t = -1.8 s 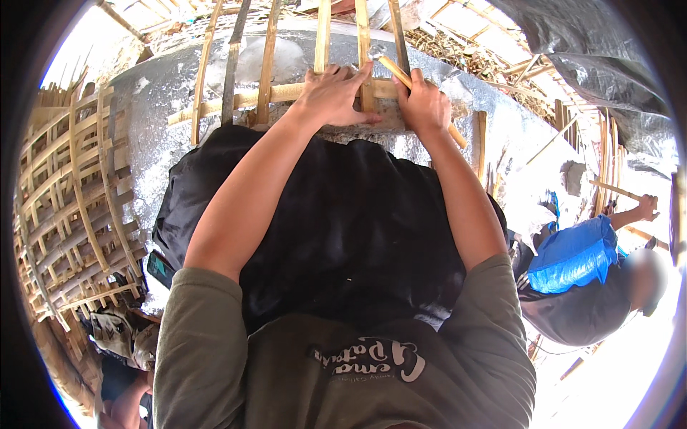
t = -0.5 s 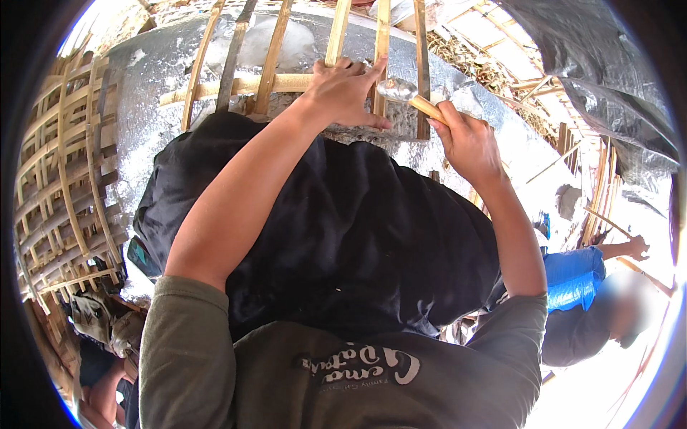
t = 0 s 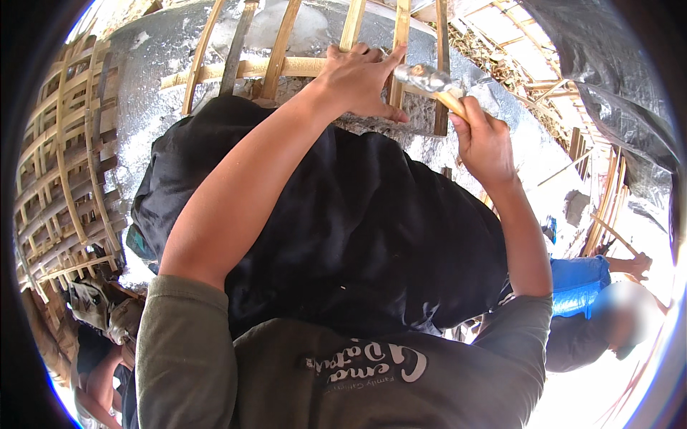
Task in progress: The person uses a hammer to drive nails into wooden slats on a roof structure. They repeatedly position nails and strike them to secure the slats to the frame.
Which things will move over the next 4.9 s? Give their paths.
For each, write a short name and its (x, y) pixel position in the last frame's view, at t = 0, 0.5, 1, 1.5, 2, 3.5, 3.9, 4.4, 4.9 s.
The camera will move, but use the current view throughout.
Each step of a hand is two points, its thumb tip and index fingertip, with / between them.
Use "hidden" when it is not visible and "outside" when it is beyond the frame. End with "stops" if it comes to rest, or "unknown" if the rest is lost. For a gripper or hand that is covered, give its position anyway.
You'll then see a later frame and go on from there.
hammer with wooden handle: (455, 105) (451, 100) (460, 102) (464, 106) (454, 96) (466, 101) (440, 88) (441, 87) (446, 84)
right hand: (446, 113)/(459, 107) (446, 109)/(458, 100) (450, 111)/(461, 104) (450, 111)/(462, 107) (448, 108)/(462, 104) (449, 109)/(464, 105) (443, 101)/(456, 96) (450, 101)/(457, 88) (450, 101)/(457, 88)

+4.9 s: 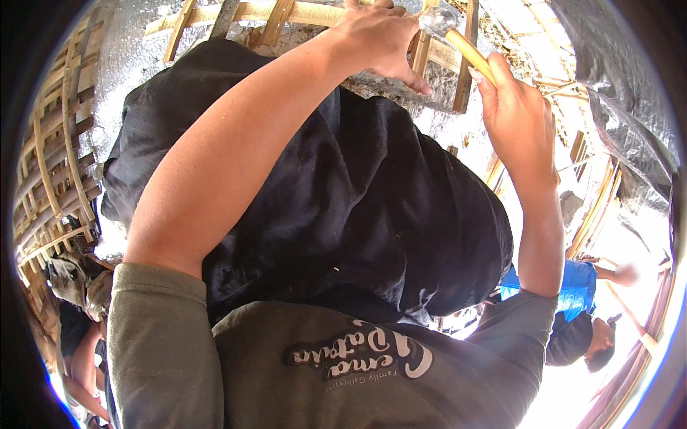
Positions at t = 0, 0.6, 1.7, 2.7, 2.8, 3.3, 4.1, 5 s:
hammer with wooden handle: (476, 59) (472, 61) (479, 62) (482, 65) (479, 62) (471, 59) (481, 63) (486, 72)
left hand: (424, 90)/(422, 20) (423, 87)/(425, 12) (426, 92)/(425, 6) (426, 95)/(419, 11) (425, 91)/(419, 6) (426, 93)/(421, 6) (426, 89)/(425, 1) (421, 93)/(427, 13)
right hand: (477, 78)/(487, 66) (471, 74)/(484, 69) (472, 71)/(483, 65) (476, 74)/(486, 68) (474, 71)/(485, 67) (466, 67)/(476, 62) (475, 71)/(485, 69) (482, 82)/(495, 82)

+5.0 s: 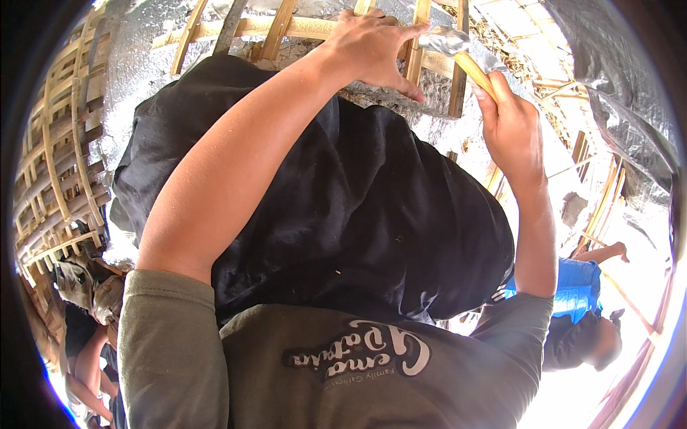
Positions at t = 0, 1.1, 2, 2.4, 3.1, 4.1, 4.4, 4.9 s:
hammer with wooden handle: (478, 76) (472, 76) (469, 46) (462, 45) (457, 46) stops
left hand: (417, 101)/(419, 22) (418, 98)/(420, 19) (418, 99)/(406, 36) (416, 99)/(416, 22) (417, 98)/(419, 17) (419, 97)/(419, 21) (419, 96)/(419, 19) (421, 101)/(420, 26)
right hand: (474, 86)/(488, 86) (469, 86)/(479, 79) (421, 33)/(450, 29) (416, 42)/(451, 47) (422, 39)/(443, 50) (426, 42)/(443, 51) (424, 38)/(442, 51) (420, 42)/(433, 29)

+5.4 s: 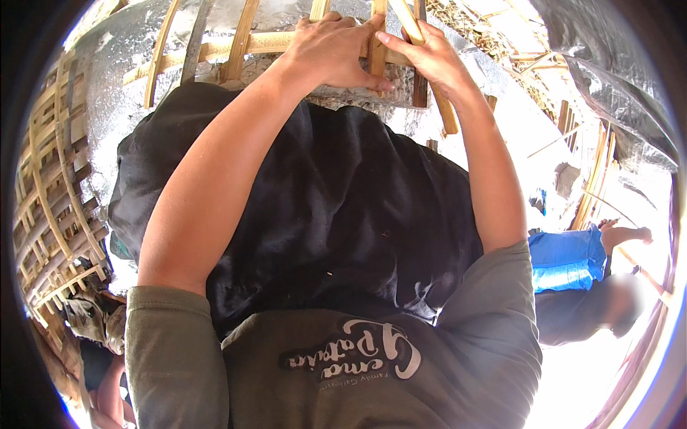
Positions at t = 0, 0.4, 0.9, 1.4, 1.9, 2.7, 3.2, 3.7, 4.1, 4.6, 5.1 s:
hammer with wooden handle: (418, 41) (417, 41) (439, 48) (449, 60) (436, 59) (438, 62) (426, 70) (464, 50) (442, 53) (428, 51) (426, 52)
bamboo slat frame: (290, 19) (290, 19) (290, 19) (290, 19) (290, 19) (290, 19) (290, 19) (290, 19) (290, 19) (290, 19) outside
left hand: (385, 88)/(377, 17) (384, 85)/(378, 16) (381, 90)/(378, 15) (385, 91)/(377, 9) (386, 93)/(379, 9) (388, 92)/(381, 8) (386, 92)/(373, 8) (392, 92)/(376, 12) (385, 96)/(380, 13) (372, 93)/(374, 13) outside
right hand: (374, 39)/(392, 37) (373, 40)/(394, 35) (440, 61)/(442, 48) (452, 74)/(456, 70) (446, 74)/(450, 67) (446, 81)/(456, 80) (433, 88)/(445, 86) (429, 39)/(459, 52) (434, 45)/(444, 56) (421, 45)/(432, 54) (419, 42)/(428, 53)

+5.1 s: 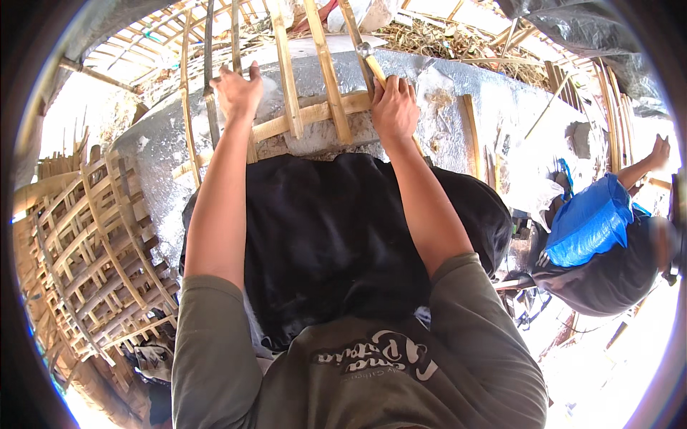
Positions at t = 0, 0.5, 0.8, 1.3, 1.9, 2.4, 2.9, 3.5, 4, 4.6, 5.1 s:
hammer with wooden handle: (385, 87) (385, 87) (388, 85) (390, 88) (388, 88) (390, 87) (390, 85) (361, 107) (346, 111) (344, 111) (344, 106)
bamboo slat frame: (276, 82) (264, 72) (264, 72) (264, 81) (260, 97) stops
left hand: (252, 64)/(230, 75) (224, 72)/(232, 84) (220, 76)/(230, 89) (292, 96)/(259, 73) (351, 137)/(330, 73) (357, 134)/(327, 72) (353, 135)/(320, 70) (350, 134)/(327, 76) (342, 128)/(327, 77) (340, 125)/(332, 83) (340, 124)/(333, 85)
right hand: (376, 82)/(388, 87) (375, 78)/(385, 81) (378, 77)/(387, 81) (375, 78)/(386, 82) (377, 82)/(389, 85) (379, 81)/(390, 86) (379, 81)/(390, 84) (335, 121)/(351, 112) (336, 114)/(348, 116) stops

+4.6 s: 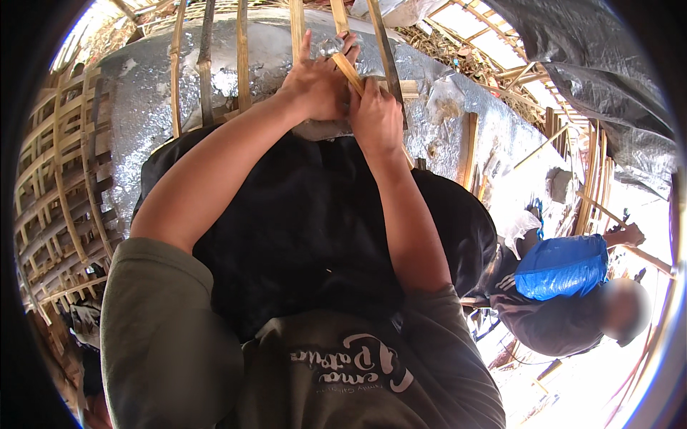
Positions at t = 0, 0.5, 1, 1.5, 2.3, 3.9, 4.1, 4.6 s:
hammer with wooden handle: (361, 88) (361, 83) (363, 81) (366, 83) (407, 82) (418, 101) (401, 99) (401, 102)
left hand: (349, 102)/(355, 57) (349, 100)/(355, 59) (346, 97)/(353, 53) (349, 99)/(356, 56) (370, 115)/(354, 42) stops
right hand: (354, 87)/(364, 92) (356, 86)/(365, 92) (358, 85)/(366, 92) (356, 84)/(367, 94) (405, 91)/(412, 81) (412, 120)/(414, 99) (405, 115)/(406, 94) (407, 120)/(410, 106)

